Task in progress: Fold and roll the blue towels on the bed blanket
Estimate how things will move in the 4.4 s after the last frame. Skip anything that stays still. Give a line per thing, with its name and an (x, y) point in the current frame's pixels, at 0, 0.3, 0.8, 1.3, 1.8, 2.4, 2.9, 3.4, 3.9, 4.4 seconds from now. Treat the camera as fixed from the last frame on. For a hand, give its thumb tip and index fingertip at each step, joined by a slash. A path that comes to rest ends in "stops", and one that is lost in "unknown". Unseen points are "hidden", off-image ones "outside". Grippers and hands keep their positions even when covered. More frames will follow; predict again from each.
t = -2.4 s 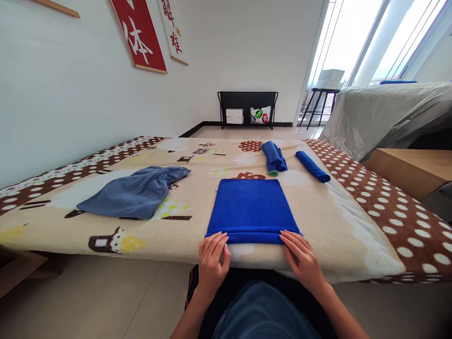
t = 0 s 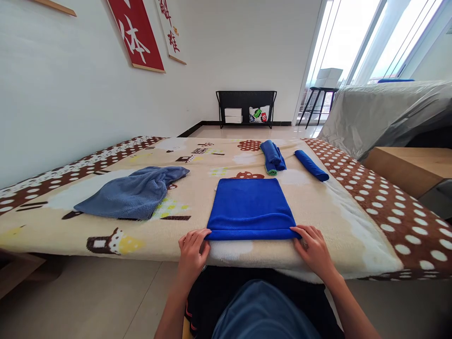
left hand: (206, 241)/(213, 232) (203, 244)/(210, 235) (206, 240)/(209, 233) (240, 246)/(244, 230) (253, 243)/(259, 228) (221, 230)/(222, 220) (211, 246)/(221, 231) (204, 241)/(213, 231) (204, 242)/(211, 241) (235, 244)/(248, 227)
right hand: (296, 238)/(291, 230) (300, 239)/(294, 234) (298, 236)/(295, 229) (263, 245)/(257, 230) (265, 239)/(258, 228) (289, 232)/(286, 220) (297, 244)/(290, 232) (299, 239)/(294, 228) (302, 240)/(297, 236) (275, 240)/(262, 226)

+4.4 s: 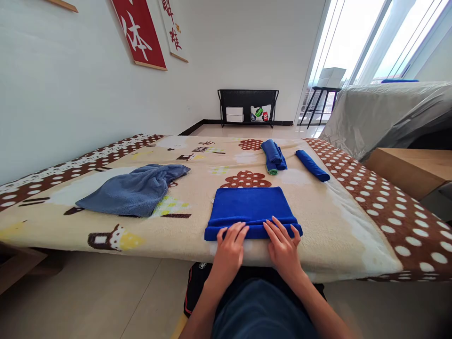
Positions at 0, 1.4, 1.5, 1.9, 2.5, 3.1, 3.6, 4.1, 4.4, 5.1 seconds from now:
left hand: (235, 242)/(248, 226) (242, 233)/(248, 222) (254, 236)/(259, 223) (226, 224)/(225, 217) (239, 243)/(249, 230) (208, 236)/(220, 223) (208, 231)/(214, 222) (244, 238)/(252, 224) (224, 228)/(228, 220) (250, 228)/(251, 219)
right hand: (274, 239)/(262, 225) (271, 229)/(266, 221) (262, 232)/(254, 223) (278, 222)/(280, 213) (272, 238)/(261, 230) (292, 233)/(282, 221) (294, 231)/(288, 221) (261, 236)/(253, 223) (274, 227)/(273, 217) (266, 223)/(263, 216)

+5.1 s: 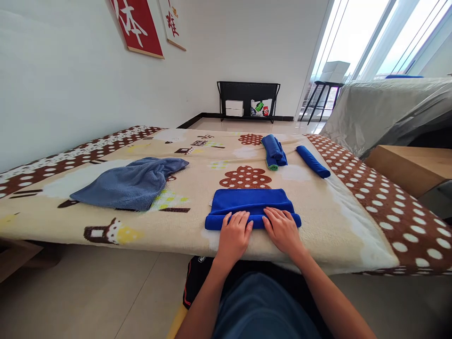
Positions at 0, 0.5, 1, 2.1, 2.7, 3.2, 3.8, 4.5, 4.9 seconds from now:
left hand: (250, 223)/(251, 214) (244, 221)/(248, 213) (225, 217)/(226, 210) (209, 228)/(220, 216) (244, 225)/(253, 215) (218, 220)/(221, 214) (243, 216)/(242, 209) (252, 212)/(250, 205) (223, 209)/(222, 203)
right hand: (266, 219)/(263, 211) (267, 217)/(263, 212) (281, 213)/(279, 207) (294, 224)/(287, 215) (271, 225)/(258, 213) (286, 219)/(282, 210) (267, 218)/(267, 207) (261, 210)/(260, 205) (282, 208)/(284, 202)

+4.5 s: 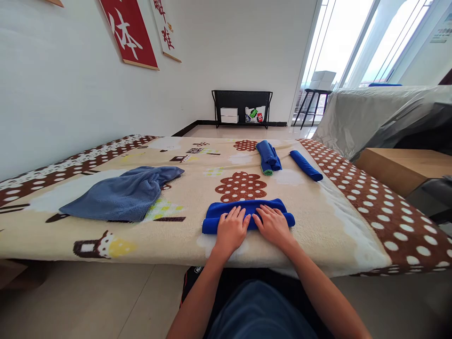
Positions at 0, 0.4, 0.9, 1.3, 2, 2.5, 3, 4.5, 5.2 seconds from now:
royal blue towel: (249, 215) (247, 216) (248, 216) (247, 216) (246, 224) (247, 221) (248, 220) (249, 209) (276, 146)
left hand: (248, 218)/(246, 211) (219, 217)/(218, 210) (235, 235)/(242, 219) (212, 237)/(220, 222) (212, 232)/(221, 225) (229, 223)/(227, 214) (210, 235)/(221, 218) (220, 215)/(221, 204) (252, 191)/(253, 186)
right hand: (256, 216)/(255, 210) (277, 213)/(279, 207) (272, 233)/(262, 217) (292, 231)/(278, 217) (282, 224)/(274, 222) (267, 221)/(268, 212) (283, 227)/(275, 215) (276, 213)/(270, 200) (274, 124)/(275, 117)

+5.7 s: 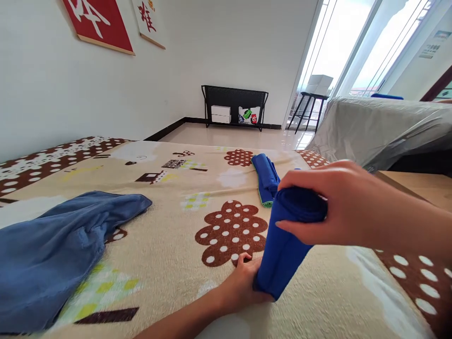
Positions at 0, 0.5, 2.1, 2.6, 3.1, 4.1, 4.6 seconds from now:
royal blue towel: (290, 240) hidden (316, 195) stops
gray-blue towel: (53, 252) (53, 252) (35, 257) (41, 256) (198, 290) (227, 291) (255, 308)
left hand: (274, 308)/(274, 271) (269, 292)/(268, 250) (58, 293)/(61, 282) (94, 269)/(95, 267) (232, 275)/(236, 268) (213, 284)/(213, 296) outside

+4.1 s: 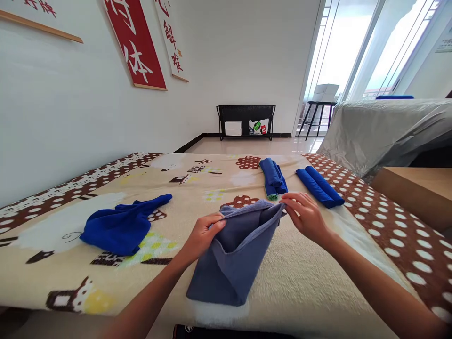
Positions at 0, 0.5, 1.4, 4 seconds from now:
gray-blue towel: (237, 250) (255, 275) (251, 318) (261, 328)
left hand: (226, 222)/(225, 233) (192, 239)/(185, 252) (146, 297)/(148, 281) (111, 217)/(109, 211)
right hand: (287, 206)/(279, 204) (318, 201)/(315, 203) (378, 267)/(375, 269) outside

